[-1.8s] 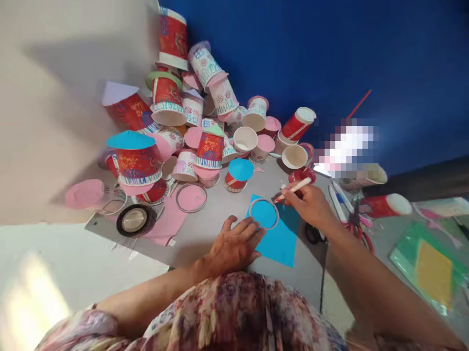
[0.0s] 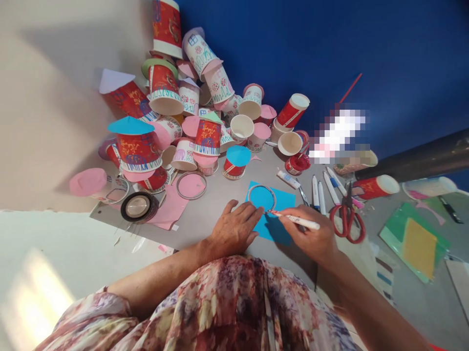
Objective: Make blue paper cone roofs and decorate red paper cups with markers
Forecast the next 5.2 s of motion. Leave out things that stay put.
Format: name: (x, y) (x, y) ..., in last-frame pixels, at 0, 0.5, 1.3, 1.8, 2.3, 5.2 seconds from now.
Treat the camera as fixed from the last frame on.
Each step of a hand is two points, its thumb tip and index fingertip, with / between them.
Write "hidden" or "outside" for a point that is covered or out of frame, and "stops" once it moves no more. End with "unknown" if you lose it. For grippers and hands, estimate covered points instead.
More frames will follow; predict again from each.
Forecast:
white marker with red tip: (297, 219) (309, 209) (309, 188) (319, 216) (298, 241) (240, 223)
left hand: (256, 233)/(264, 210) (256, 234)/(259, 212) (253, 211)/(257, 201) (259, 202)/(270, 194) unknown
right hand: (281, 215)/(276, 216) (291, 206)/(288, 206) (291, 188)/(290, 192) (301, 212)/(298, 215) (280, 231)/(276, 225) (246, 212)/(247, 206)

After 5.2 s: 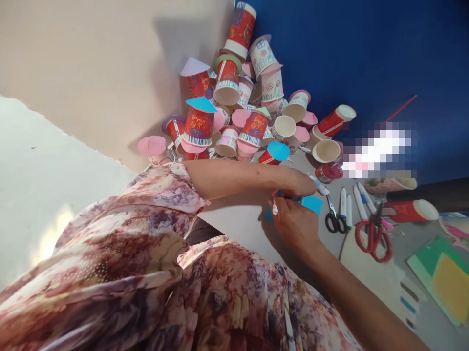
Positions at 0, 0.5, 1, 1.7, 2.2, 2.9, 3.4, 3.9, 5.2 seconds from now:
blue paper sheet: (306, 205) (306, 205) (306, 205) (306, 205) (306, 205) (306, 205) (306, 184) (330, 196) (319, 184)
thin metal ring: hidden hidden (290, 198) (300, 198) (283, 189) (260, 178) stops
white marker with red tip: (274, 206) (279, 213) (303, 226) (353, 233) (335, 216) (336, 222) (331, 217) (326, 224) (326, 224)
right hand: (276, 201)/(276, 197) (279, 207)/(278, 204) (298, 222)/(295, 214) (343, 228)/(338, 220) (328, 233)/(331, 223) (334, 230)/(333, 224) (331, 230)/(328, 225) unknown

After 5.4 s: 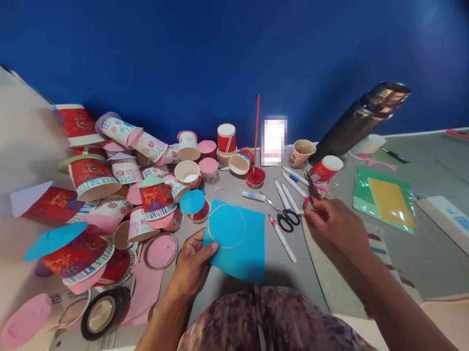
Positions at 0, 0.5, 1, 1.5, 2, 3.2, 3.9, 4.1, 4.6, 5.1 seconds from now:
black-handled scissors: (283, 215) (282, 215) (293, 227) (302, 219) (305, 237) (278, 221) (274, 226) stops
left hand: (220, 243)/(223, 228) (216, 246)/(220, 229) (215, 244)/(221, 229) (218, 246)/(222, 230) (218, 249)/(223, 234) (223, 223)/(223, 219) stops
right hand: (306, 212)/(310, 212) (288, 219)/(296, 225) (295, 237)/(298, 240) (309, 214)/(309, 222) (308, 250)/(300, 238) (277, 232)/(274, 234) (272, 240)/(279, 241) (272, 241)/(279, 241) stops

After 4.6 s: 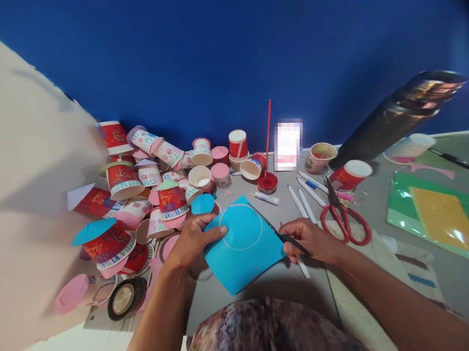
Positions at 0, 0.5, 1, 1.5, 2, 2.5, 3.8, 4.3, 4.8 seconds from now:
blue paper sheet: (243, 244) (241, 246) (237, 243) (232, 254) (229, 255) (231, 259) (244, 222) (234, 222) (228, 227)
black-handled scissors: (283, 237) (281, 238) (280, 239) (281, 244) (280, 247) (281, 248) (292, 227) (285, 225) (280, 228)
left hand: (228, 230)/(228, 226) (227, 229)/(228, 225) (225, 231)/(224, 229) (221, 236)/(221, 232) (222, 239)/(222, 238) (225, 242)/(224, 242) (196, 232)/(229, 223) (197, 222)/(216, 211) (209, 223)/(218, 208)
right hand: (277, 251)/(290, 254) (278, 251)/(290, 256) (279, 253)/(288, 259) (279, 257)/(290, 264) (281, 262)/(290, 268) (281, 265)/(290, 268) (305, 230)/(295, 247) (293, 231)/(284, 247) (283, 236)/(286, 252)

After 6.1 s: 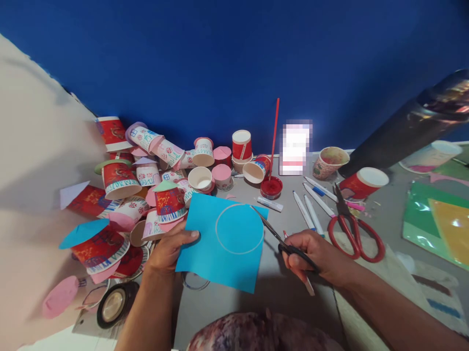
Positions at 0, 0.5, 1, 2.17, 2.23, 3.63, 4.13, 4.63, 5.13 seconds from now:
blue paper sheet: (223, 241) (219, 244) (222, 248) (238, 233) (234, 235) (221, 211) stops
black-handled scissors: (284, 247) (284, 249) (286, 252) (289, 236) (286, 237) stops
right hand: (287, 259)/(293, 270) (289, 264)/(296, 275) (292, 270)/(294, 276) (295, 241)/(288, 257) (290, 242)/(285, 258) (289, 245)/(284, 261) stops

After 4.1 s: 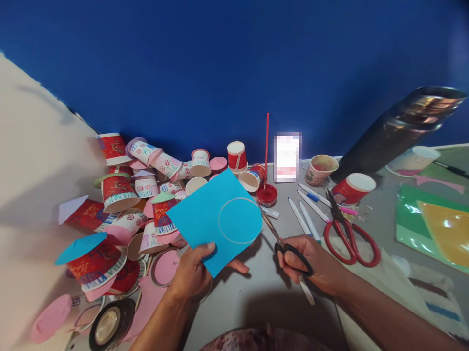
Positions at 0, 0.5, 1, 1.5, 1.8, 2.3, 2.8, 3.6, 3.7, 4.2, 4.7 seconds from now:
left hand: (221, 241)/(240, 245) (218, 242)/(238, 237) (218, 242)/(239, 234) (214, 241)/(231, 242) (212, 240)/(225, 240) (208, 238)/(221, 231) (212, 246)/(227, 244) (208, 248)/(225, 249) (209, 247)/(226, 246) (208, 248)/(227, 229) (208, 248)/(228, 229)
right hand: (284, 252)/(282, 269) (284, 253)/(282, 269) (286, 253)/(282, 270) (284, 256)/(285, 273) (284, 259)/(287, 274) (283, 260)/(289, 277) stops

